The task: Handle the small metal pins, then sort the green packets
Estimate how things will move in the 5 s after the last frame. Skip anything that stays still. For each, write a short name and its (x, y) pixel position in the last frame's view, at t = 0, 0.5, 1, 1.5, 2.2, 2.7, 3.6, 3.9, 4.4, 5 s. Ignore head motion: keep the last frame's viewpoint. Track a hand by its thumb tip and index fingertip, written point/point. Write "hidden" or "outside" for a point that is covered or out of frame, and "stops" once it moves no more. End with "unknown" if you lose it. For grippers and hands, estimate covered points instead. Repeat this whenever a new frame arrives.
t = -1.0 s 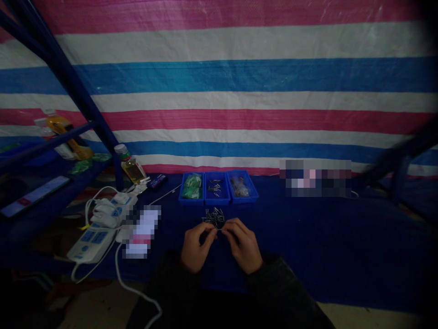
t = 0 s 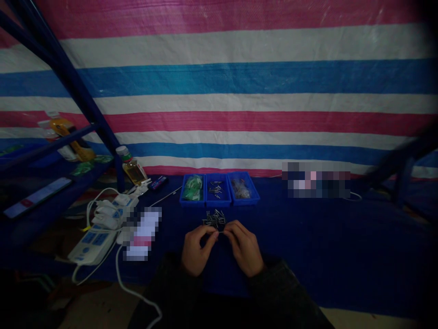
small metal pin: (220, 232) (224, 226) (230, 205) hidden hidden hidden hidden hidden hidden hidden
right hand: (227, 231)/(223, 236) (232, 225)/(228, 228) (234, 205)/(232, 202) (229, 230)/(225, 215) (229, 230)/(228, 227) (233, 227)/(232, 231) (227, 232)/(224, 236) (228, 232)/(224, 235) (224, 236)/(219, 229) (226, 233)/(219, 235)

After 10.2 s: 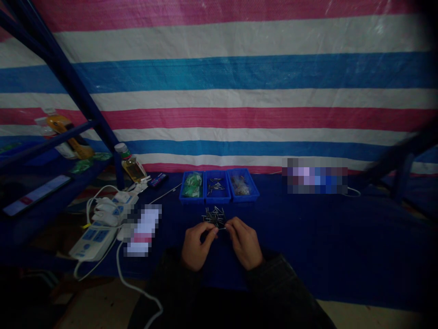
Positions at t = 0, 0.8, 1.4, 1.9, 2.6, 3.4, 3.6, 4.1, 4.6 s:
small metal pin: (222, 229) (220, 231) (222, 229) (225, 199) hidden hidden hidden hidden hidden
left hand: (217, 229)/(219, 236) (219, 231)/(222, 238) (219, 230)/(222, 235) (214, 225)/(217, 230) (214, 225)/(216, 229) (213, 226)/(216, 221) (217, 228)/(220, 231) (218, 230)/(222, 234) (216, 228)/(219, 234)
right hand: (228, 225)/(226, 232) (224, 231)/(221, 236) (228, 228)/(223, 230) (228, 199)/(226, 203) (228, 221)/(224, 219) (230, 225)/(224, 225) (228, 227)/(222, 229) (224, 230)/(219, 231) (224, 231)/(219, 231)

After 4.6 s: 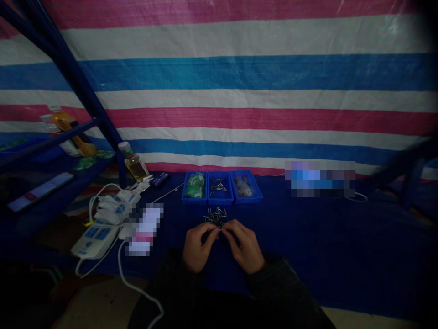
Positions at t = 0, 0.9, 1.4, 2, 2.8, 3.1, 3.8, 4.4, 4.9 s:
small metal pin: (220, 229) (220, 230) (222, 229) (221, 231) (222, 229) (222, 228) (229, 201) hidden hidden
right hand: (226, 232)/(220, 232) (226, 231)/(221, 233) (230, 228)/(224, 231) (227, 232)/(222, 235) (232, 228)/(225, 230) (232, 228)/(226, 230) (236, 204)/(232, 204) (231, 229)/(226, 228) (228, 227)/(225, 226)

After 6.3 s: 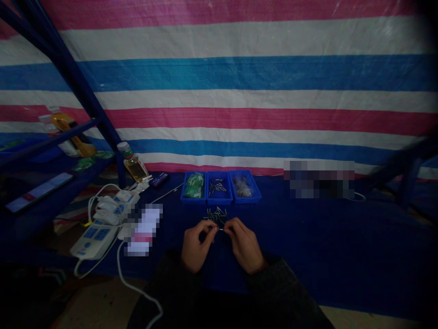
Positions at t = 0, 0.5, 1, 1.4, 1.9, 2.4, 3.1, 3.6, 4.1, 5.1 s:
left hand: (217, 228)/(218, 228) (219, 230)/(222, 238) (220, 230)/(222, 239) (219, 230)/(221, 238) (217, 228)/(219, 234) (220, 232)/(222, 239) (219, 230)/(221, 236) (216, 228)/(219, 234) (220, 232)/(222, 240) (217, 227)/(219, 233)

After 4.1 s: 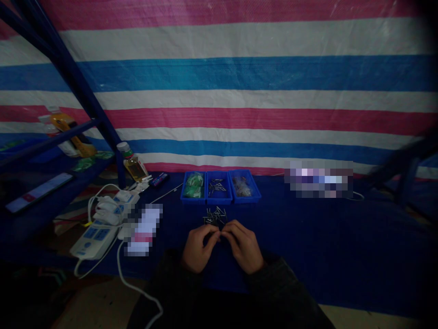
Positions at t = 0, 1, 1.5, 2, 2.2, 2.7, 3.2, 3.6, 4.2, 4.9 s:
small metal pin: (220, 231) (222, 227) (225, 190) hidden hidden hidden hidden hidden hidden hidden
left hand: (220, 232)/(222, 240) (216, 227)/(218, 233) (212, 225)/(214, 230) (210, 223)/(212, 227) (211, 223)/(213, 227) (211, 224)/(214, 228) (212, 224)/(213, 223) (217, 228)/(220, 232) stops
right hand: (225, 232)/(222, 237) (230, 226)/(225, 227) (231, 194)/(228, 195) (227, 221)/(226, 222) (226, 223)/(225, 224) (225, 222)/(224, 223) (228, 222)/(224, 225) (226, 231)/(220, 232) stops

